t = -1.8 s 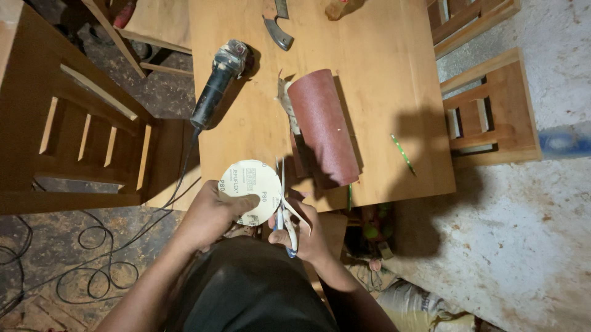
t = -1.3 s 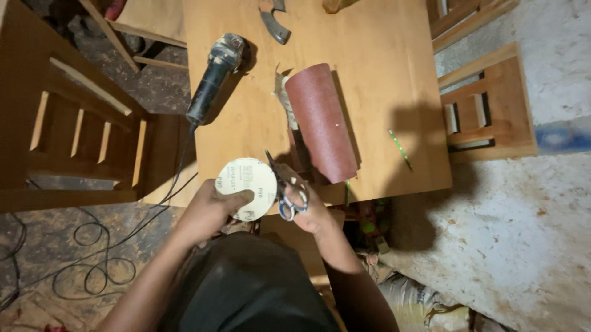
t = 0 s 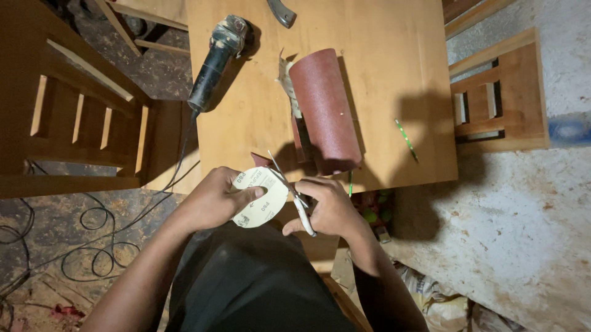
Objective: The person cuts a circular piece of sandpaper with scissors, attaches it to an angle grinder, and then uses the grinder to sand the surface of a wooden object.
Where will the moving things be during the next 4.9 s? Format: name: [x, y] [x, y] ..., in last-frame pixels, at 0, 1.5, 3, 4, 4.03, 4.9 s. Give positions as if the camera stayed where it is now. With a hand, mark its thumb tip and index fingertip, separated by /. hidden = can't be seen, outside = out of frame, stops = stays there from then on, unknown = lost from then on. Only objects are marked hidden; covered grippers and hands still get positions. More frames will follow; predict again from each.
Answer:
round sandpaper disc: [259, 196] [251, 174] [251, 180] [248, 186] [247, 186] [243, 192]
blue and white scissors: [293, 194] [284, 191] [282, 192] [282, 197] [281, 198] [277, 203]
left hand: [261, 194]/[257, 201] [262, 183]/[264, 178] [259, 193]/[258, 191] [255, 201]/[257, 186] [254, 200]/[257, 185] [248, 205]/[249, 180]
right hand: [283, 237]/[290, 197] [256, 222]/[274, 193] [257, 226]/[280, 202] [257, 229]/[275, 199] [257, 229]/[275, 199] [256, 236]/[273, 203]

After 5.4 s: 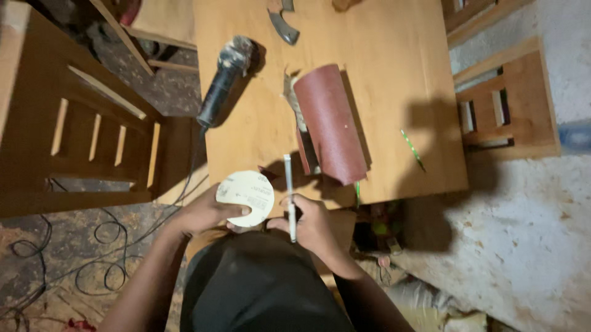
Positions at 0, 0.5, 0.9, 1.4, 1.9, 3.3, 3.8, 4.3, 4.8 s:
round sandpaper disc: [246, 198] [247, 182] [241, 198] [253, 184] [241, 157] [357, 84] [311, 133] [334, 139] [334, 139]
blue and white scissors: [290, 200] [246, 213] [265, 216] [255, 200] [245, 183] [343, 114] [290, 159] stops
red sandpaper roll: [330, 124] [330, 124] [330, 124] [330, 124] [330, 124] [395, 78] [392, 86] stops
black angle grinder: [224, 81] [224, 81] [224, 81] [224, 81] [224, 81] [224, 81] [224, 81] [224, 81] [248, 124]
left hand: [248, 211]/[253, 192] [250, 195]/[250, 190] [234, 212]/[245, 194] [250, 190]/[253, 177] [242, 160]/[246, 158] [366, 84]/[369, 90] [312, 126]/[312, 141] [255, 85]/[229, 37] [248, 133]/[261, 139]
right hand: [268, 224]/[284, 208] [295, 170]/[301, 161] [267, 202]/[275, 187] [252, 205]/[256, 185] [266, 170]/[273, 149] [395, 108]/[428, 74] [322, 129]/[324, 127] [341, 151]/[348, 148] [260, 170]/[257, 170]

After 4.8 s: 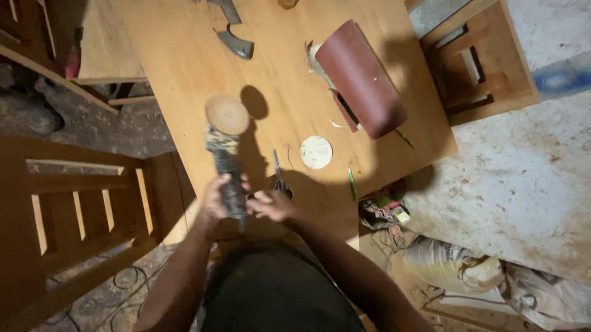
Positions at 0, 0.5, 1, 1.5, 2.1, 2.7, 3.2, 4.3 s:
black angle grinder: [227, 159] [244, 158] [243, 145] [243, 145] [243, 144] [252, 193] stops
plastic Coca-Cola bottle of glue: [287, 4] [287, 4] [287, 4] [301, 72] [320, 162] [302, 205] [287, 234] [292, 217]
small red bottle cap: hidden hidden hidden hidden [330, 150] [300, 193] [268, 235] [246, 205]
left hand: [229, 176]/[244, 175] [248, 174]/[237, 166] [222, 130]/[217, 114] [229, 132]/[225, 116] [234, 144]/[218, 126] [262, 215]/[236, 192] [273, 238]/[260, 233] [253, 200]/[252, 211]
right hand: [252, 205]/[250, 203] [236, 211]/[250, 196] [284, 72]/[288, 76] unknown

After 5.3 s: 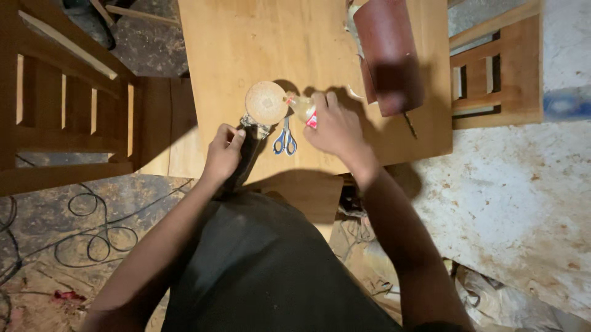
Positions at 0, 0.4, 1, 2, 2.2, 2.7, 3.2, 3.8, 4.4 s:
plastic Coca-Cola bottle of glue: [312, 115] [315, 102] [316, 92] [316, 84] [316, 81] [310, 78] [310, 76] [309, 77] [306, 74]
left hand: [242, 133]/[238, 139] [242, 144]/[236, 143] stops
right hand: [311, 127]/[316, 99] [316, 103]/[307, 90] [310, 92]/[301, 84] [297, 89]/[298, 87] [294, 89]/[299, 87] [290, 90]/[294, 86] [289, 90]/[291, 85] [283, 93]/[287, 87] [283, 86]/[287, 82]

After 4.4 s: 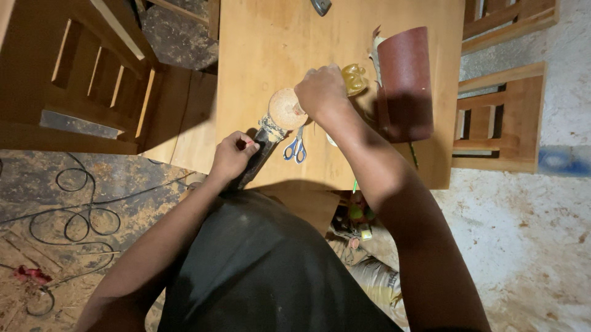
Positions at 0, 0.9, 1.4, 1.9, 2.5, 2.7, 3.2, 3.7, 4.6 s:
plastic Coca-Cola bottle of glue: [331, 90] [333, 90] [333, 90] [334, 91] [340, 101] [342, 109] [341, 104] [345, 105] [336, 105]
right hand: [307, 98]/[311, 95] [313, 94]/[314, 91] [314, 95]/[313, 94] [314, 94]/[314, 93] [326, 110]/[322, 100] [333, 120]/[323, 98] [332, 119]/[321, 91] [336, 121]/[327, 94] [325, 122]/[330, 98]

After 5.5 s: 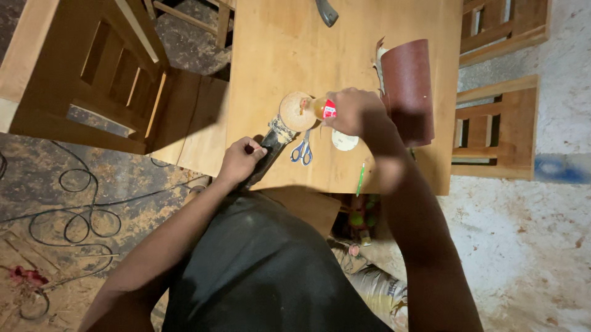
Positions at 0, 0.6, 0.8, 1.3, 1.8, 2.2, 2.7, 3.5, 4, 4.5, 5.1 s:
plastic Coca-Cola bottle of glue: [340, 109] [370, 102] [351, 105] [346, 118] [322, 122] [328, 138] [328, 143] [330, 145] [332, 141] [327, 143] [327, 141]
small red bottle cap: [257, 150] [256, 151] [255, 150] [255, 151] [254, 151] [250, 151] [267, 116] [260, 129] [267, 113] [270, 117] [278, 105]
left hand: [263, 151]/[258, 153] [263, 151]/[258, 153] [263, 151]/[258, 153] [262, 151]/[258, 153] [261, 151]/[256, 153] [258, 150]/[254, 151] [274, 119]/[272, 117] [270, 129]/[268, 130] [276, 114]/[276, 110] [279, 120]/[280, 115] [285, 108]/[282, 103]
right hand: [324, 121]/[334, 105] [358, 115]/[364, 90] [338, 121]/[346, 93] [333, 127]/[343, 114] [317, 133]/[324, 118] [323, 135]/[324, 125] [324, 137]/[326, 123] [329, 132]/[321, 127] [327, 132]/[326, 124] [329, 133]/[321, 126] [330, 134]/[323, 133]

